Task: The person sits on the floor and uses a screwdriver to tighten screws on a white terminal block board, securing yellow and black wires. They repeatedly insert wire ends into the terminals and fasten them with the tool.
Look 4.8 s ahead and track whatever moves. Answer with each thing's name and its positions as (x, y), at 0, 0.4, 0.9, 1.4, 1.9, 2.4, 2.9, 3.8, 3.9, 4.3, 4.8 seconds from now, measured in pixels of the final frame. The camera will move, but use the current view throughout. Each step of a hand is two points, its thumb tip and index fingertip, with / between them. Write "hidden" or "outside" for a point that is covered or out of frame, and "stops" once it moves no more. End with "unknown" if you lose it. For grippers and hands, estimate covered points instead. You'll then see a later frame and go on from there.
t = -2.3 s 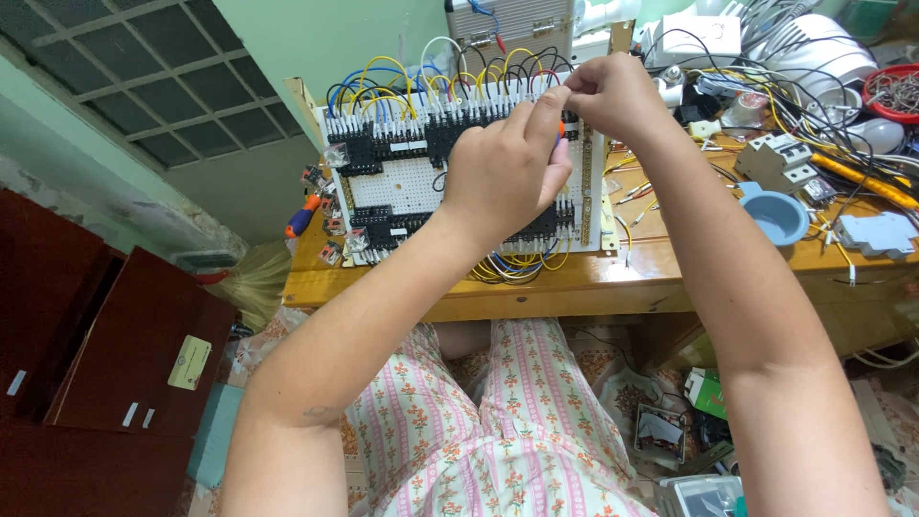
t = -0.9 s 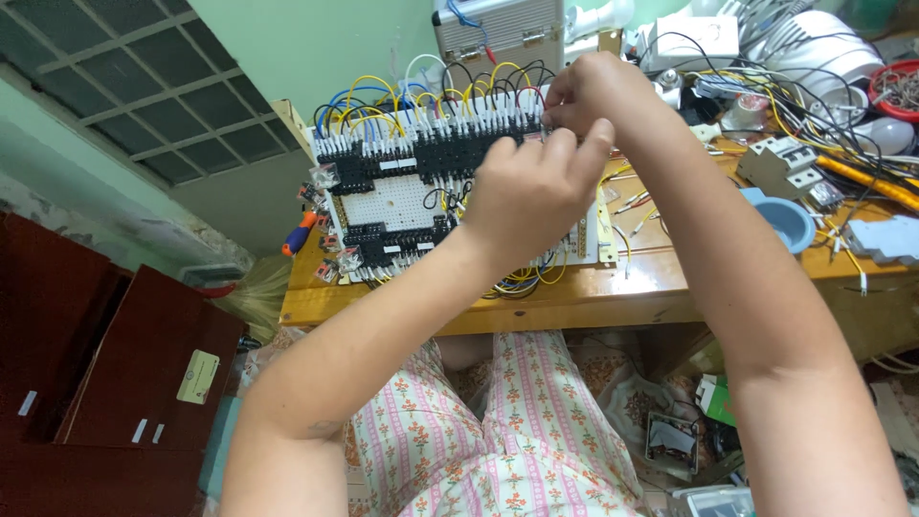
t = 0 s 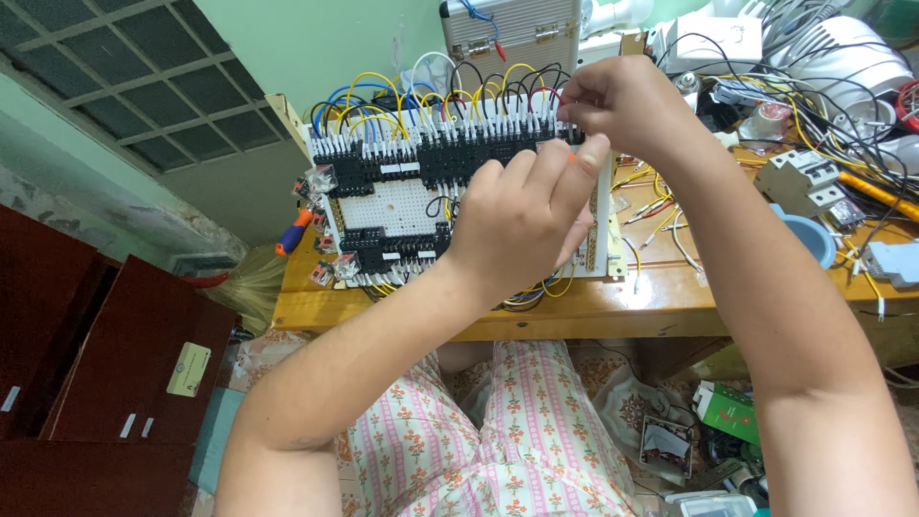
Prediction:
orange and blue screwdriver: (573, 158) (561, 152) (559, 159) (553, 154) (561, 166) (588, 195) hidden hidden hidden hidden (441, 306)
left hand: (584, 204)/(599, 139) (574, 197)/(585, 144) (576, 208)/(571, 168) (588, 207)/(571, 172) (580, 188)/(602, 167) (593, 210)/(638, 165) (601, 216)/(654, 171) (586, 157)/(587, 125) (588, 170)/(590, 163) (581, 175)/(602, 170) (436, 329)/(429, 301)
right hand: (565, 113)/(566, 115) (560, 108)/(567, 109) (555, 119)/(560, 122) (550, 132)/(554, 131) (550, 143)/(560, 151) (560, 131)/(571, 132) (572, 124)/(576, 119) (564, 138)/(562, 130) (566, 139)/(563, 129) (581, 135)/(570, 123) (558, 135)/(558, 136)

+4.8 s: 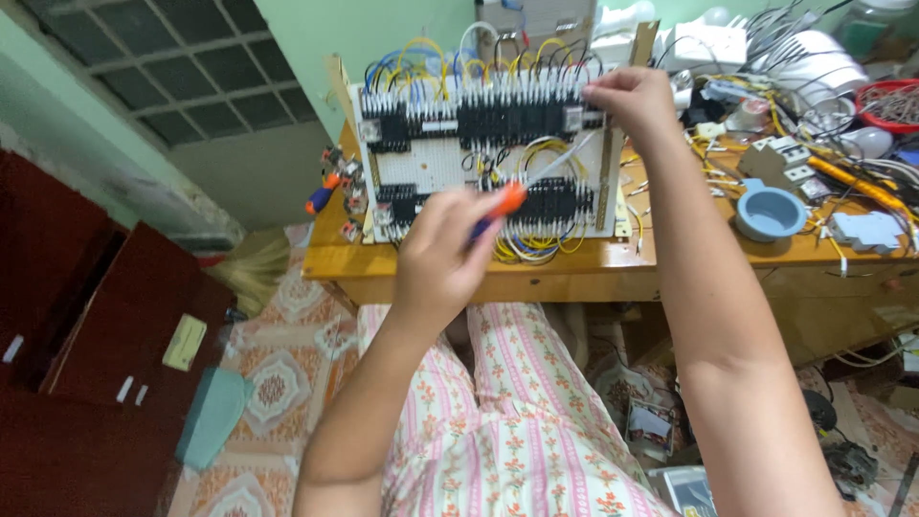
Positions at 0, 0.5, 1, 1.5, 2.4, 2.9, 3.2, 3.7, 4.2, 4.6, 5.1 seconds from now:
orange and blue screwdriver: (507, 201) (432, 396) (453, 382) (457, 383) (432, 366) (341, 236) (353, 227) (356, 221) (424, 147) hidden hidden
left hand: (497, 226)/(501, 191) (418, 399)/(432, 390) (443, 385)/(456, 377) (445, 387)/(458, 375) (428, 377)/(436, 358) (354, 233)/(355, 211) (366, 228)/(362, 202) (370, 219)/(361, 200) (419, 160)/(420, 149) (434, 150)/(442, 155) (450, 136)/(449, 149)
right hand: (587, 95)/(587, 96) (622, 191)/(616, 201) (496, 278)/(506, 240) (499, 209)/(507, 184) (450, 231)/(454, 231) (453, 235)/(456, 230) (459, 237)/(461, 234) stops

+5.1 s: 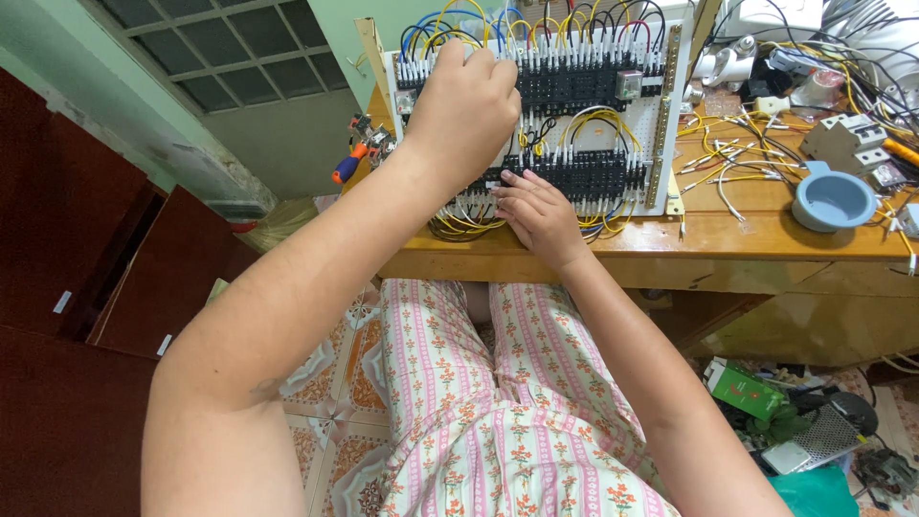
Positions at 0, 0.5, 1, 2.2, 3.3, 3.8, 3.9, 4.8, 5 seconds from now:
orange and blue screwdriver: hidden hidden hidden (482, 210) (457, 353) (439, 353) (437, 353) (445, 366) (446, 367)
short black wire with white ends: hidden hidden hidden hidden (477, 313) (459, 318) (459, 319) (482, 309) (495, 322)
left hand: (494, 102)/(492, 116) (516, 130)/(508, 126) (520, 96)/(537, 72) (464, 216)/(471, 183) (470, 297)/(480, 306) (429, 291)/(441, 299) (431, 293)/(443, 301) (476, 314)/(487, 322) (483, 333)/(493, 314)
right hand: (497, 209)/(499, 204) (498, 208)/(499, 202) (497, 210)/(498, 204) (570, 276)/(554, 261) (484, 334)/(485, 318) (497, 345)/(496, 348) (493, 349)/(495, 354) (496, 342)/(494, 337) (501, 342)/(510, 344)

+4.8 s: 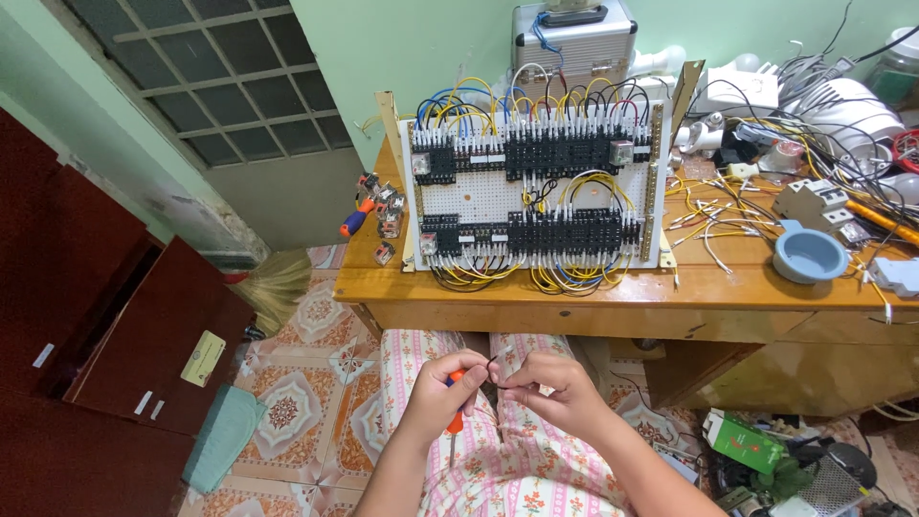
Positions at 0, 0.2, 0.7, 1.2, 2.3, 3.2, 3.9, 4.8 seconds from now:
orange and blue screwdriver: (454, 421) (456, 423) (457, 425) (467, 425) (465, 387) (389, 195) (373, 198) (390, 198)
short black wire with white ends: (491, 362) (505, 375) (502, 391) (498, 385) (474, 218) (423, 200) (420, 201) hidden
left hand: (485, 367)/(495, 375) (493, 386)/(501, 366) (485, 392)/(477, 395) (495, 389)/(485, 392) (457, 362)/(453, 334) (382, 200)/(383, 193) (379, 203)/(388, 197) (418, 201)/(412, 178)
right hand: (505, 395)/(504, 390) (510, 396)/(519, 397) (518, 393)/(523, 384) (521, 387)/(507, 381) (480, 217)/(473, 220) (425, 199)/(421, 198) (419, 205)/(420, 203) (422, 200)/(422, 207)

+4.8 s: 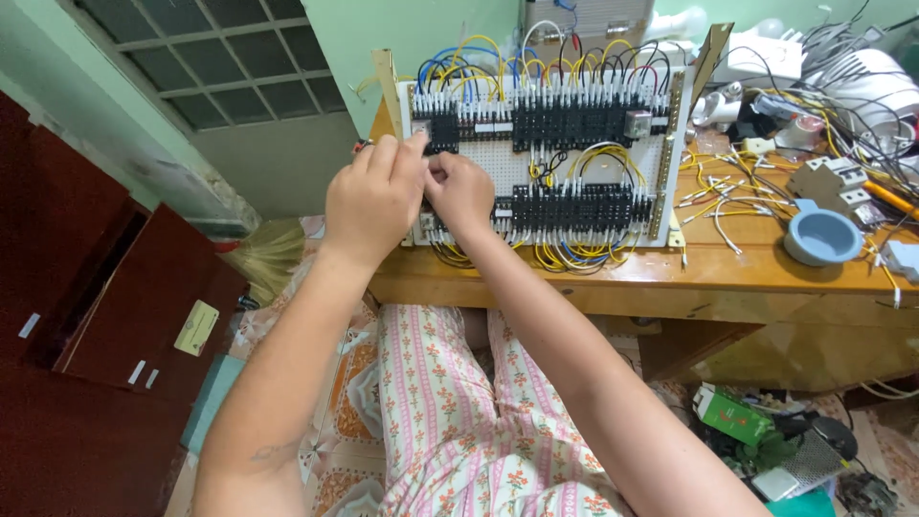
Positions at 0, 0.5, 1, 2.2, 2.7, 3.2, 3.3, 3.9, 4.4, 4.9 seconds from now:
orange and blue screwdriver: (392, 161) (402, 161) (406, 162) (395, 180) (403, 173) (403, 171) (405, 174) (413, 173) stops
left hand: (422, 166)/(416, 140) (394, 163)/(375, 106) (407, 167)/(392, 107) (416, 172)/(413, 172) (419, 168)/(417, 171) (416, 169)/(413, 170) (422, 175)/(417, 174) (421, 172)/(414, 180) stops
right hand: (424, 165)/(425, 173) (426, 166)/(429, 178) (426, 168)/(428, 177) (414, 177)/(416, 174) (417, 179)/(417, 165) (420, 189)/(417, 165) stops

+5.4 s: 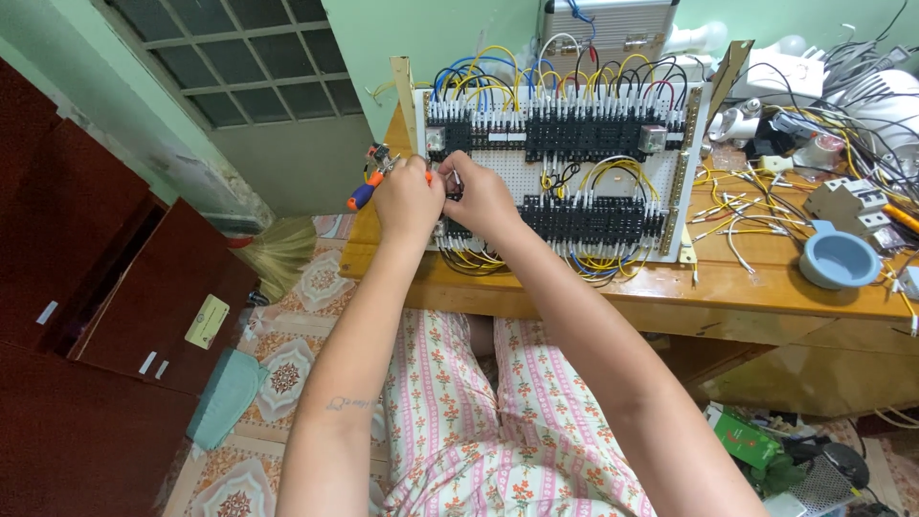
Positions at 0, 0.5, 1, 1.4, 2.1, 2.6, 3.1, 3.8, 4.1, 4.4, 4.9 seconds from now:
orange and blue screwdriver: (429, 177) (427, 176) (423, 176) (422, 174) (416, 176) (417, 176) (417, 174) (395, 196) (398, 263) (433, 357) (434, 401)
short black wire with white ends: (451, 181) (455, 185) (453, 183) (452, 183) (449, 184) (453, 183) (453, 181) (459, 191) (501, 231) (562, 308) (493, 398)
left hand: (434, 174)/(424, 182) (431, 172)/(422, 180) (433, 171)/(424, 177) (432, 170)/(424, 175) (430, 173)/(423, 178) (434, 168)/(430, 175) (434, 167)/(429, 173) (416, 178)/(412, 176) (413, 240)/(421, 243) (451, 327)/(460, 326) (457, 402)/(459, 406)
right hand: (433, 199)/(442, 175) (438, 202)/(446, 182) (435, 202)/(443, 176) (435, 202)/(441, 176) (434, 203)/(438, 178) (433, 204)/(439, 177) (435, 199)/(441, 175) (450, 193)/(452, 186) (479, 232)/(489, 223) (555, 307)/(567, 301) (502, 401)/(496, 396)

